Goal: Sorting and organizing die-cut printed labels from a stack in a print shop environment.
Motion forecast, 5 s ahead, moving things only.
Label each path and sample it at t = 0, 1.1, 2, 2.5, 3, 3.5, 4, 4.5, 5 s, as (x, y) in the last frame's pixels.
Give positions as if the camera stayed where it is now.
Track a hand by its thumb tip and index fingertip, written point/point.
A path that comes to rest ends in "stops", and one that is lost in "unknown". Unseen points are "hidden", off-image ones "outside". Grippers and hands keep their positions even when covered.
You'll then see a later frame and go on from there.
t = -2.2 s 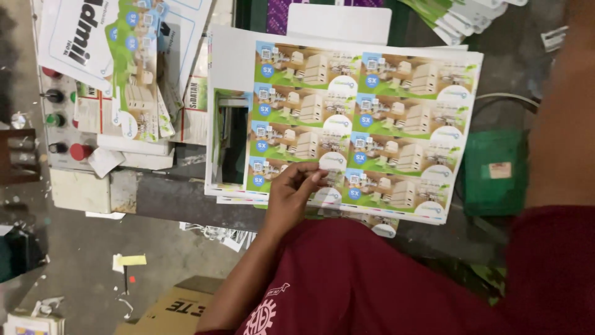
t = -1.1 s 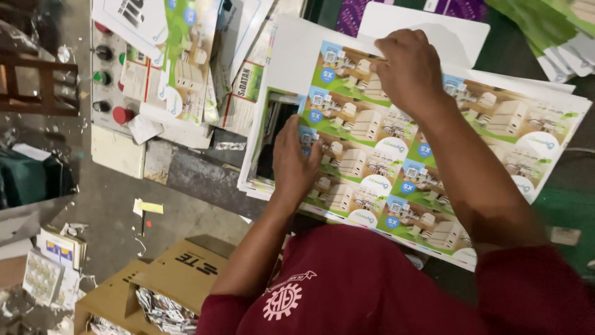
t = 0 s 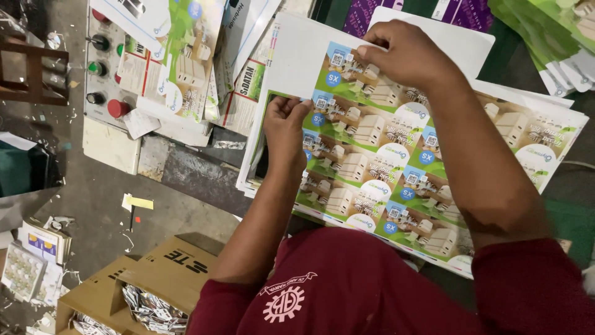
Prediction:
stack of die-cut printed sheets: (404, 149) (410, 153) (413, 155) (416, 153) (415, 155) (415, 159) (416, 154) (420, 155) (416, 134)
bundle of green printed labels: (377, 82) (382, 79) (380, 117) (388, 129) (389, 126) (391, 128) (392, 108) (393, 127) (504, 139)
left hand: (306, 104)/(296, 98) (354, 82)/(338, 72) (355, 114)/(344, 116) (364, 99)/(340, 102) (354, 104)/(345, 94) (352, 104)/(346, 95) (355, 84)/(347, 54) (347, 54)/(351, 11) (352, 83)/(363, 52)
right hand: (362, 53)/(368, 49) (369, 79)/(367, 86) (378, 103)/(379, 108) (377, 131)/(373, 126) (387, 124)/(379, 111) (381, 125)/(376, 111) (373, 109)/(370, 103) (377, 124)/(375, 117) (504, 95)/(507, 92)

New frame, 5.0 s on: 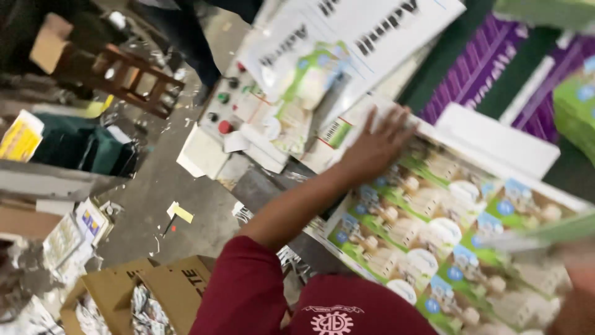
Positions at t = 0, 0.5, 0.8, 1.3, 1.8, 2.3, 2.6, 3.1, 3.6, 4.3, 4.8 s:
bundle of green printed labels: (549, 234) outside outside hidden hidden hidden hidden hidden hidden hidden hidden
fanned pile of green labels: (578, 112) (578, 112) (578, 112) (578, 112) outside outside outside stops
single green printed label: hidden (458, 196) outside outside hidden hidden hidden hidden hidden hidden hidden
left hand: (404, 149)/(418, 126) (447, 202)/(454, 178) (458, 193)/(453, 155) (577, 143)/outside (590, 92)/outside outside (507, 162)/(532, 112) (409, 234)/(415, 221) (384, 242)/(387, 225) (384, 244)/(389, 231) (382, 246)/(385, 233)
right hand: (549, 191)/(553, 189) (479, 218)/(478, 202) outside outside outside outside outside (352, 134)/(328, 117) (287, 188)/(267, 177) (283, 225)/(286, 209) (401, 208)/(397, 184)

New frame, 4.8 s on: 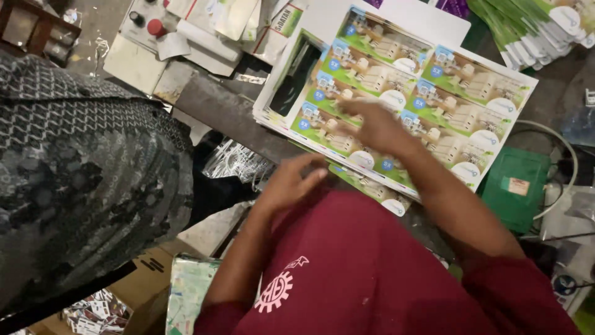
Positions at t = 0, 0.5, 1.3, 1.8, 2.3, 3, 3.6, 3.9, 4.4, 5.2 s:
stack of die-cut printed sheets: (395, 98) (395, 98) (395, 98) (398, 101) (397, 105) (404, 118) (399, 116) stops
bundle of green printed labels: (369, 74) (369, 74) (369, 74) (367, 82) (371, 88) (385, 93) (382, 90) (380, 101) (384, 103) (391, 107)
left hand: (321, 173)/(324, 160) (328, 83)/(317, 64) (326, 76)/(311, 60) (340, 56)/(333, 57) (332, 84)/(327, 74) (332, 119)/(338, 94) (337, 118)/(339, 90) (331, 115)/(334, 91) (336, 121)/(344, 101) (339, 113)/(343, 102)
right hand: (340, 133)/(336, 108) (358, 77)/(368, 56) (347, 80)/(359, 53) (356, 72)/(361, 58) (354, 94)/(370, 82) (375, 90)/(371, 89) (366, 87)/(358, 82) (371, 101)/(369, 99) (378, 102)/(374, 103) (388, 108)/(383, 106)

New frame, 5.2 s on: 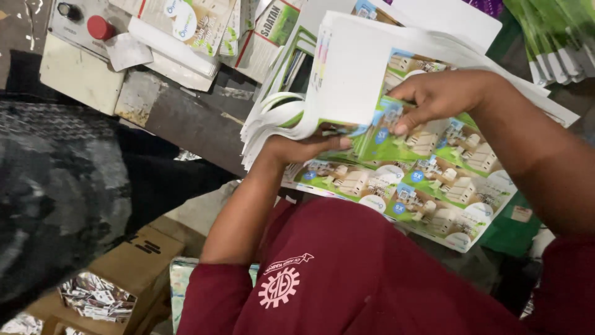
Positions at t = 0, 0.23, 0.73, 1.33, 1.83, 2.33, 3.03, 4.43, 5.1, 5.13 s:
stack of die-cut printed sheets: (409, 135) (407, 130) (405, 132) (404, 132) (402, 125) (396, 122) stops
bundle of green printed labels: (404, 132) (397, 123) (394, 134) (405, 134) (404, 138) (399, 136) (393, 118) (391, 111) (397, 106) (397, 106)
left hand: (347, 143)/(350, 122) (356, 133)/(353, 134) (353, 129)/(341, 150) (353, 142)/(357, 148) (355, 144)/(349, 153) (346, 140)/(342, 144) (349, 126)/(361, 124) (353, 114)/(351, 109) (352, 123)/(354, 112) (351, 122)/(354, 112)
right hand: (402, 136)/(395, 130) (396, 130)/(390, 127) (398, 144)/(397, 139) (407, 127)/(400, 130) (407, 144)/(391, 130) (410, 138)/(395, 126) (386, 124)/(385, 78) (364, 123)/(380, 92) (372, 127)/(380, 91) (373, 127)/(380, 91)

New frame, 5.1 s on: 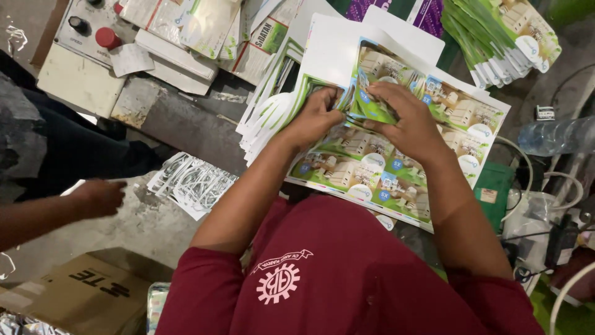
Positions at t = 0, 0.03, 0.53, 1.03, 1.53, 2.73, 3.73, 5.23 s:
stack of die-cut printed sheets: (377, 127) (378, 127) (382, 127) (383, 132) (386, 140) (394, 141) (397, 138) (399, 143)
left hand: (343, 119)/(346, 109) (343, 119)/(346, 109) (355, 115)/(349, 107) (355, 116)/(353, 115) (352, 112)/(345, 118) (347, 118)/(353, 114) (353, 121)/(357, 109) (358, 97)/(349, 93)
right hand: (362, 123)/(369, 90) (363, 122)/(370, 90) (364, 113)/(372, 88) (361, 108)/(374, 89) (369, 110)/(382, 87) (356, 122)/(371, 94) (360, 124)/(377, 90) (370, 105)/(378, 86)

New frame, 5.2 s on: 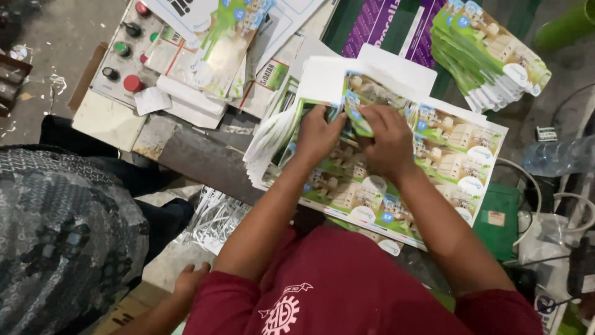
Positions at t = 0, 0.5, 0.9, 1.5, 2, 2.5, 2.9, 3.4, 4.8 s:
bundle of green printed labels: (374, 119) (382, 114) (405, 111) (489, 148) (353, 192) (350, 195) (353, 193) (348, 187) (353, 176)
single green printed label: hidden hidden hidden hidden hidden (361, 131) (364, 128) (368, 168) hidden
left hand: (344, 119)/(338, 117) (331, 121)/(321, 116) (355, 157)/(343, 144) (354, 151)/(358, 134) (329, 187)/(334, 181) (327, 195)/(332, 188) (325, 198)/(327, 178) (301, 168)/(315, 170) (321, 177)/(327, 162)
right hand: (356, 125)/(361, 107) (374, 123)/(378, 108) (395, 119)/(403, 115) (514, 155)/(516, 140) (346, 218)/(336, 192) (363, 138)/(367, 117) (387, 124)/(380, 124) (394, 170)/(391, 171) (378, 186)/(392, 163)

